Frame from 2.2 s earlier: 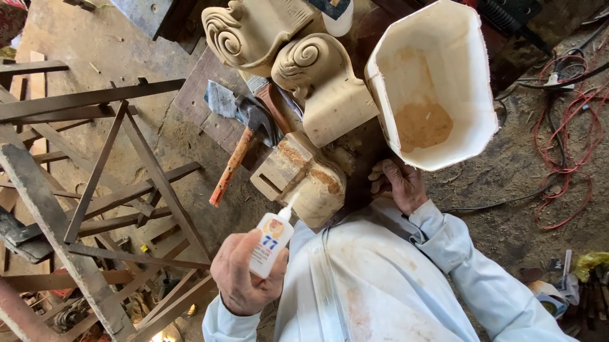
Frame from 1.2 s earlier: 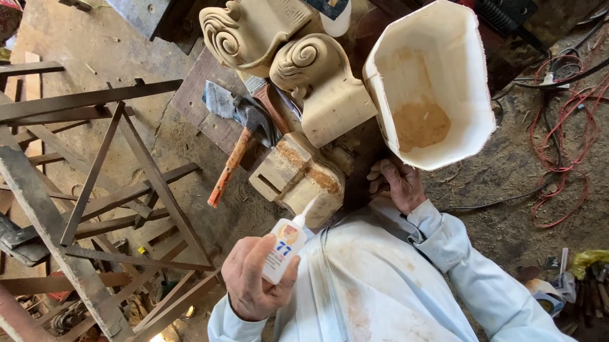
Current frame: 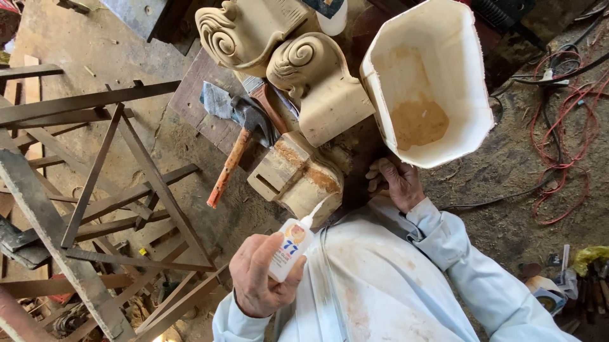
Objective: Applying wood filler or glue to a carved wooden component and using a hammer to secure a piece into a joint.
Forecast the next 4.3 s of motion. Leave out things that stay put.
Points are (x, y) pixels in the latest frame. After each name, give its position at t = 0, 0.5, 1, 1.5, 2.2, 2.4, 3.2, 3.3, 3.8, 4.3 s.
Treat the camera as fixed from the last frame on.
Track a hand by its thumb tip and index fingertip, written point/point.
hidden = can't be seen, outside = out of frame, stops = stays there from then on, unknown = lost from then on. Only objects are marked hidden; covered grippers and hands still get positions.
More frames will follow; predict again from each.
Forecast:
white super glue bottle: (290, 250) (227, 228) (237, 152) (221, 189) (242, 245) (248, 272) (245, 302) (243, 295) (212, 259) (215, 264)
left hand: (302, 259)/(280, 237) (225, 247)/(218, 219) (252, 163)/(225, 139) (223, 199)/(218, 168) (253, 248)/(230, 234) (260, 277)/(238, 268) (258, 305)/(233, 294) (254, 301)/(231, 288) (226, 270)/(203, 248) (228, 277)/(206, 253)
right hand: (382, 161)/(372, 168) (367, 179)/(364, 176) (312, 218)/(339, 173) (309, 232)/(349, 169) (389, 206)/(382, 186) (427, 117)/(422, 110) (420, 124)/(401, 102) (429, 123)/(413, 105) (337, 221)/(336, 220) (329, 219)/(326, 213)

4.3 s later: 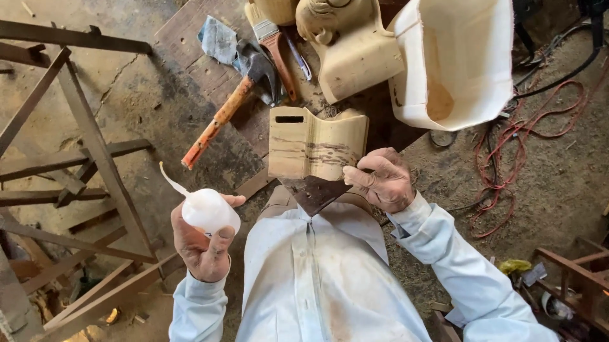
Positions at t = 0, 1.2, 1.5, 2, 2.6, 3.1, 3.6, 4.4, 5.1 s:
white super glue bottle: (210, 213) (268, 246) (279, 245) (304, 252) (320, 257) (323, 254) (329, 250) (320, 259) (330, 250)
left hand: (226, 228)/(200, 198) (287, 255)/(257, 239) (299, 254)/(266, 236) (322, 259)/(288, 239) (335, 262)/(307, 244) (338, 260)/(310, 242) (342, 255)/(316, 235) (334, 264)/(307, 245) (342, 256)/(317, 236)
right hand: (345, 177)/(344, 170) (341, 195)/(332, 157) (347, 177)/(340, 144) (351, 163)/(347, 133) (372, 138)/(365, 119) (378, 137)/(369, 120) stops

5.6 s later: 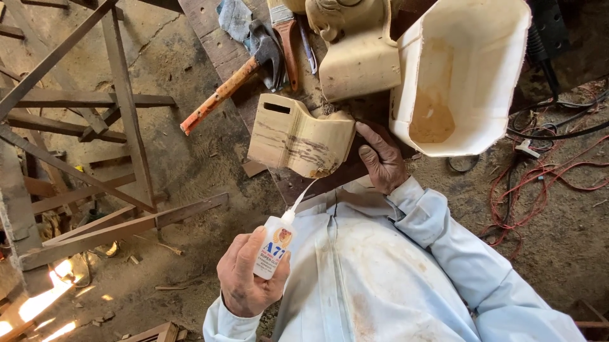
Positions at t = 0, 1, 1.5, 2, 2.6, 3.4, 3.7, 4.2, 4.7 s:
white super glue bottle: (272, 247) (270, 240) (268, 234) (227, 241) (200, 116) (282, 31) (254, 28) (154, 93) (140, 160)
left hand: (285, 255)/(263, 231) (282, 245)/(261, 225) (280, 241)/(258, 221) (228, 256)/(212, 226) (221, 127)/(182, 97) (289, 52)/(282, 2) (265, 40)/outside (176, 106)/(125, 79) (162, 170)/(110, 152)
right hand: (363, 149)/(359, 125) (362, 150)/(360, 126) (360, 150)/(360, 125) (367, 151)/(370, 121) (368, 154)/(375, 131) (339, 169)/(371, 143) (348, 126)/(371, 94) (406, 91)/(409, 92) (446, 96)/(453, 117)

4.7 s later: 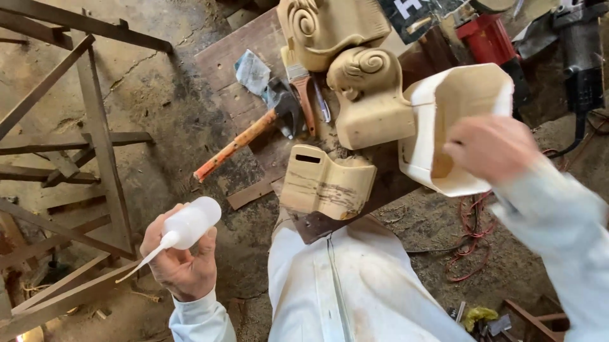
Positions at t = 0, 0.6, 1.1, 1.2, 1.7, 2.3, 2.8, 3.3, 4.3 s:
white super glue bottle: (191, 223) (201, 181) (224, 190) (218, 194) (210, 219) (268, 242) (288, 235) (287, 234) (253, 103)
left hand: (212, 230)/(163, 218) (222, 190)/(176, 164) (239, 200)/(200, 170) (237, 204)/(196, 175) (230, 229)/(204, 203) (277, 251)/(260, 223) (298, 244)/(284, 215) (298, 245)/(286, 215) (254, 112)/(242, 80)
right hand: (455, 145)/(460, 161) (327, 223)/(336, 182) (323, 238)/(329, 185) (320, 247)/(323, 194) (328, 254)/(324, 193) (329, 277)/(322, 241) (342, 274)/(338, 255) (337, 271)/(333, 254) (377, 252)/(372, 260)

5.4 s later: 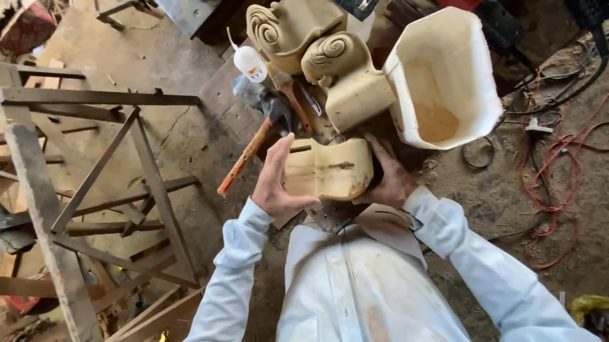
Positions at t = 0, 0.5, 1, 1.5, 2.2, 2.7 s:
curved wooden block with slot: (326, 170) (333, 186) (322, 179) (318, 177) (325, 179) (341, 176)
left hand: (318, 202)/(290, 136) (299, 168)/(292, 150) (309, 194)/(289, 163) (308, 194)/(289, 160) (283, 171)/(283, 156) (373, 205)/(343, 176)
right hand: (353, 203)/(364, 133) (356, 189)/(372, 164) (325, 179)/(360, 133) (331, 178)/(363, 135) (355, 176)/(375, 138) (395, 197)/(386, 169)

